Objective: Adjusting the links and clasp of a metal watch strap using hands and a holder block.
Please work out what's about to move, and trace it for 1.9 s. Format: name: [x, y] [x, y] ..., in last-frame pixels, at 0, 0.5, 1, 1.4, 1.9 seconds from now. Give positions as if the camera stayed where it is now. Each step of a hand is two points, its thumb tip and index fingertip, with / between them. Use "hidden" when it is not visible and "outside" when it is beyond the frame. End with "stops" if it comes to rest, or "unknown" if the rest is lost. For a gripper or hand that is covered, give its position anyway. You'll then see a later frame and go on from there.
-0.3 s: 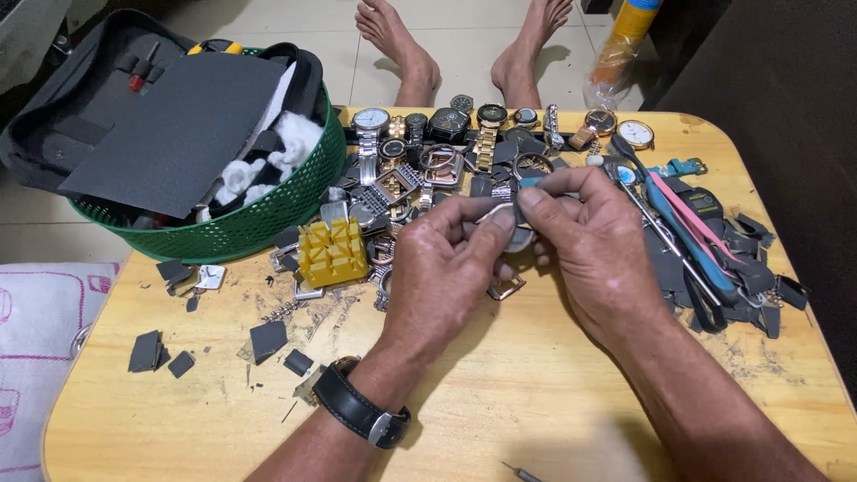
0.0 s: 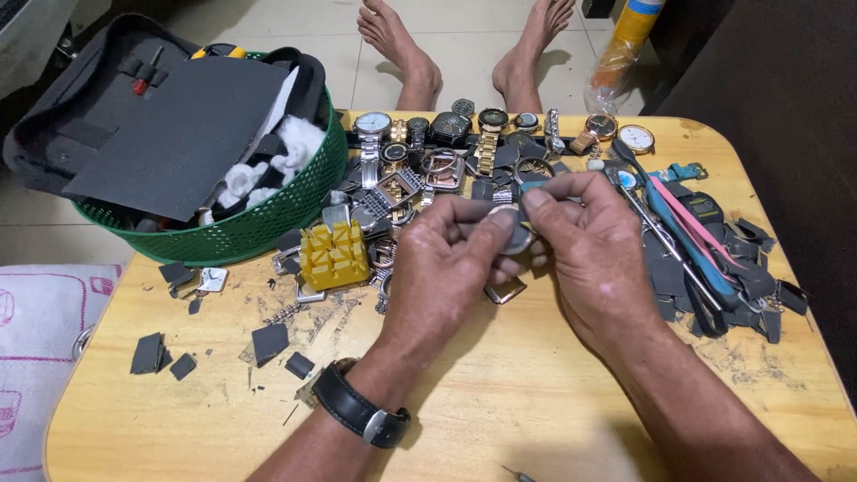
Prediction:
left hand: [503, 230]/[503, 219] [498, 224]/[496, 219] [491, 222]/[492, 191] [491, 222]/[495, 204] [491, 221]/[496, 209]

